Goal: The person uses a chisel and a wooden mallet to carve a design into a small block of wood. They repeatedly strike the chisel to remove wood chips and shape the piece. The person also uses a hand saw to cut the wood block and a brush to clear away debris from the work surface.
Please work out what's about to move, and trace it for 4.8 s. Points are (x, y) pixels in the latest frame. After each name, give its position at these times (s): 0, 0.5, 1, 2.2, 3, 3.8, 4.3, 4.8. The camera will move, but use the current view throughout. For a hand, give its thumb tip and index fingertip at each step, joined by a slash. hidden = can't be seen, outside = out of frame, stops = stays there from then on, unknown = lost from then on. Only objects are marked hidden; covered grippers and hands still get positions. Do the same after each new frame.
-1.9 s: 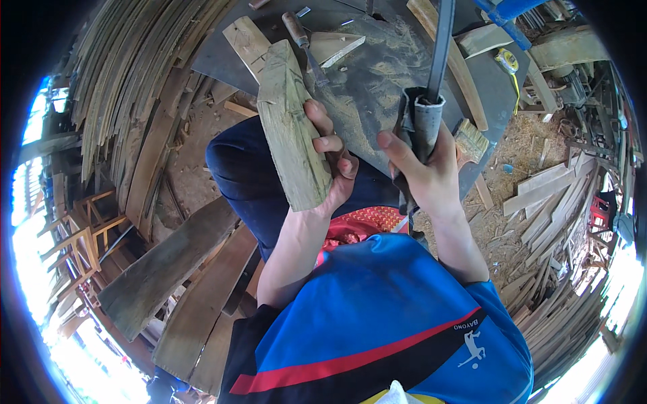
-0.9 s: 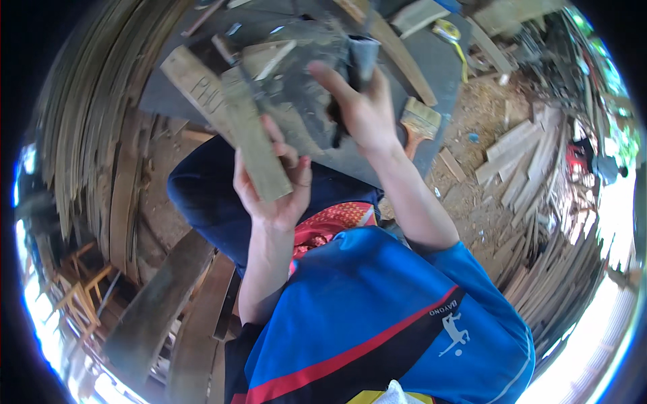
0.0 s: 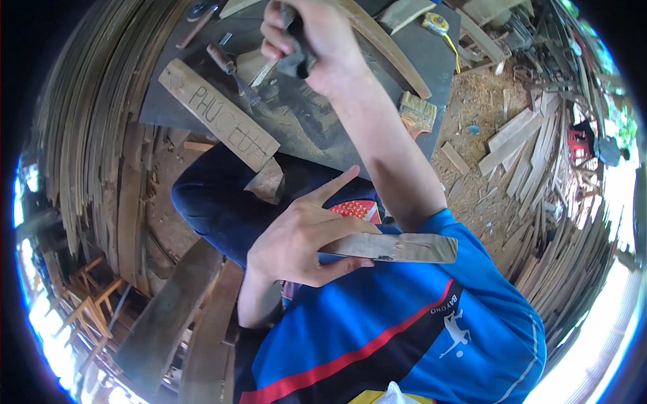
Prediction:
small wood block with marker lines: (389, 247) (400, 242) (393, 240) (185, 235) (257, 112) (298, 94) (321, 88) (328, 99)
hand saw with cloth-wrapped handle: (293, 30) (288, 42) (289, 39) (342, 11) (355, 54) (358, 67) (368, 73) (363, 108)
left hand: (365, 264)/(374, 233) (375, 255)/(374, 235) (365, 256)/(377, 230) (197, 221)/(192, 229) (223, 118)/(240, 103) (283, 96)/(292, 92) (318, 104)/(308, 86) (333, 119)/(325, 97)
right hand: outside/(275, 7) outside outside (327, 47)/(339, 65) (372, 82)/(368, 84) (346, 105)/(361, 122) (377, 105)/(380, 107) (376, 139)/(383, 138)

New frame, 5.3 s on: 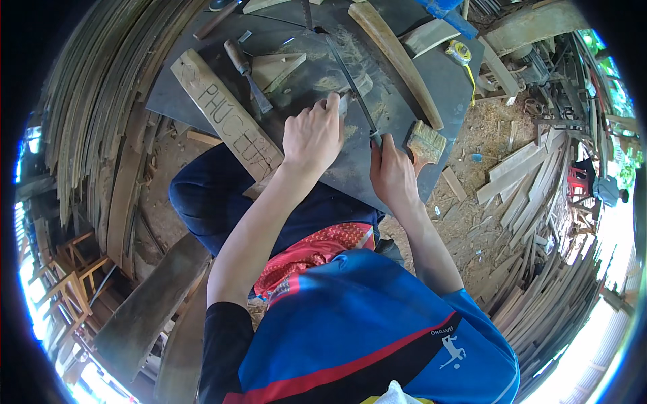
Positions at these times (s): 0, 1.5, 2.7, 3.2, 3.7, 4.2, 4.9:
small wood block with marker lines: (337, 104) (366, 84) (349, 89) (349, 87) stops
hand saw with cloth-wrapped handle: (364, 109) (369, 86) (369, 84) (379, 102) (371, 78) (378, 107) (378, 110)
left hand: (341, 118)/(331, 100) (353, 97)/(336, 88) (357, 92)/(352, 86) (361, 89)/(357, 85) (360, 85)/(354, 81) stops
right hand: (373, 151)/(382, 149) (374, 114)/(385, 119) (372, 114)/(379, 121) (376, 116)/(381, 131) (370, 98)/(373, 114) (376, 125)/(379, 140) (375, 129)/(377, 148)

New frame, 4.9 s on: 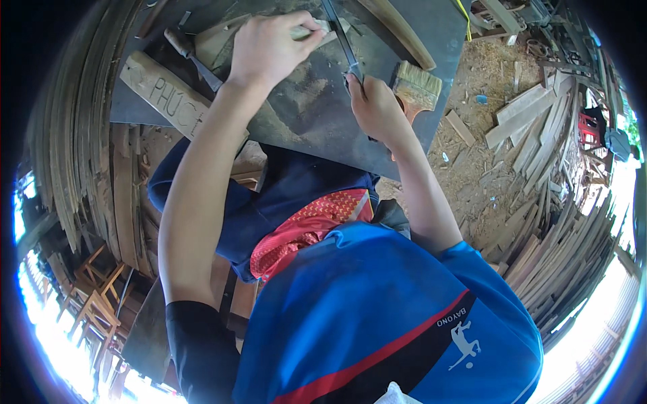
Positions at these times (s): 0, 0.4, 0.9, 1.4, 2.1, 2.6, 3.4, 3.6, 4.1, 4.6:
small wood block with marker lines: (305, 32) (303, 30) (295, 37) (289, 36) (285, 25) (294, 37) (289, 67) (293, 61) (291, 33) (293, 28)
hand saw with cloth-wrapped handle: (349, 55) (344, 46) (344, 38) (346, 50) (341, 37) (332, 24) (346, 95) (350, 94) (340, 64) (324, 40)
left hand: (319, 29)/(307, 27) (316, 30)/(305, 26) (312, 16)/(302, 15) (299, 14)/(290, 13) (299, 20)/(292, 15) (306, 44)/(305, 33) (299, 95)/(310, 80) (303, 85)/(310, 68) (304, 37)/(296, 22) (308, 34)/(301, 19)
right hand: (348, 77)/(356, 98) (343, 69)/(354, 94) (336, 48)/(341, 78) (339, 60)/(351, 82) (343, 66)/(354, 90) (335, 44)/(338, 67) (355, 131)/(359, 132) (360, 123)/(365, 136) (347, 98)/(361, 108) (327, 65)/(343, 73)

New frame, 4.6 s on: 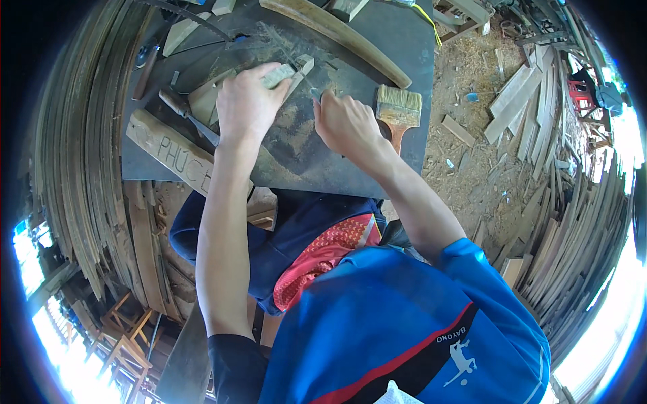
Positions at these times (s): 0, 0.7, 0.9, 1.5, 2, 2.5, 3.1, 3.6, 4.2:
small wood block with marker lines: (278, 77) (285, 75) (292, 75) (295, 76) (284, 70) stops
hand saw with cloth-wrapped handle: (308, 83) (312, 74) (332, 98) (339, 98) (364, 71) (323, 81) (312, 68) (348, 104) (317, 71)
left hand: (292, 80)/(283, 67) (300, 77)/(288, 65) (298, 78)/(286, 65) (305, 75)/(300, 73) (289, 73)/(281, 61) (294, 75)/(280, 62) stops
right hand: (315, 106)/(332, 110) (310, 87)/(330, 105) (336, 112)/(357, 129) (339, 117)/(351, 127) (364, 99)/(368, 119) (339, 109)/(348, 110) (333, 101)/(338, 93) (367, 134)/(376, 141) (335, 95)/(346, 101)

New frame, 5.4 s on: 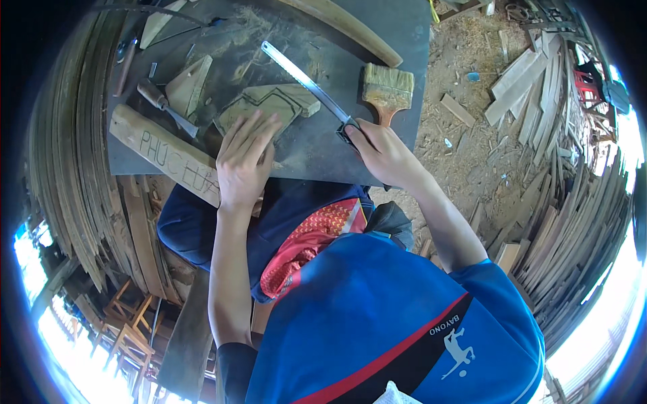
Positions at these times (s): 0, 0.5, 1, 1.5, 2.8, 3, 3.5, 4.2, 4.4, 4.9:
small wood block with marker lines: (267, 110) (265, 112) (266, 110) (265, 106) (275, 100) stops
hand saw with cloth-wrapped handle: (329, 103) (324, 117) (324, 114) (314, 111) (298, 94) (308, 104) (307, 107) (310, 104) (310, 103) (303, 97)
left hand: (265, 141)/(278, 122) (276, 147)/(279, 125) (283, 134)/(239, 84) (282, 129)/(236, 85) (250, 86)/(238, 88) stops
right hand: (353, 144)/(349, 129) (347, 146)/(358, 152) (344, 141)/(356, 149) (335, 140)/(348, 141) (321, 125)/(335, 129) (327, 131)/(341, 136) (326, 132)/(340, 134) (329, 129)/(345, 133) (328, 128)/(344, 131) (322, 122)/(338, 125)

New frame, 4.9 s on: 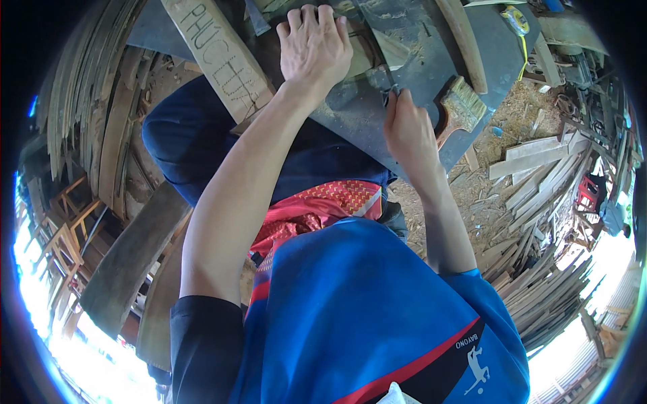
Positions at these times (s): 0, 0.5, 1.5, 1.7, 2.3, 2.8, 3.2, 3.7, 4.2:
small wood block with marker lines: (360, 54) (363, 57) (365, 58) (363, 52) (358, 57) (360, 57) (359, 57) (369, 58) (371, 33)
hand saw with cloth-wrapped handle: (385, 67) (395, 85) (398, 96) (386, 77) (395, 83) (393, 86) (391, 88) (396, 87) (393, 57)
left hand: (345, 21)/(327, 18) (342, 20)/(325, 14) (345, 21)/(328, 20) (345, 20)/(329, 16) (343, 24)/(329, 19) (342, 24)/(329, 22) (341, 24)/(329, 23) (353, 28)/(339, 24) (354, 5)/outside
right hand: (390, 99)/(401, 110) (395, 111)/(404, 123) (400, 129)/(407, 138) (389, 109)/(397, 120) (405, 119)/(413, 128) (400, 118)/(410, 126) (396, 119)/(405, 125) (399, 119)/(407, 126) (396, 83)/(404, 94)

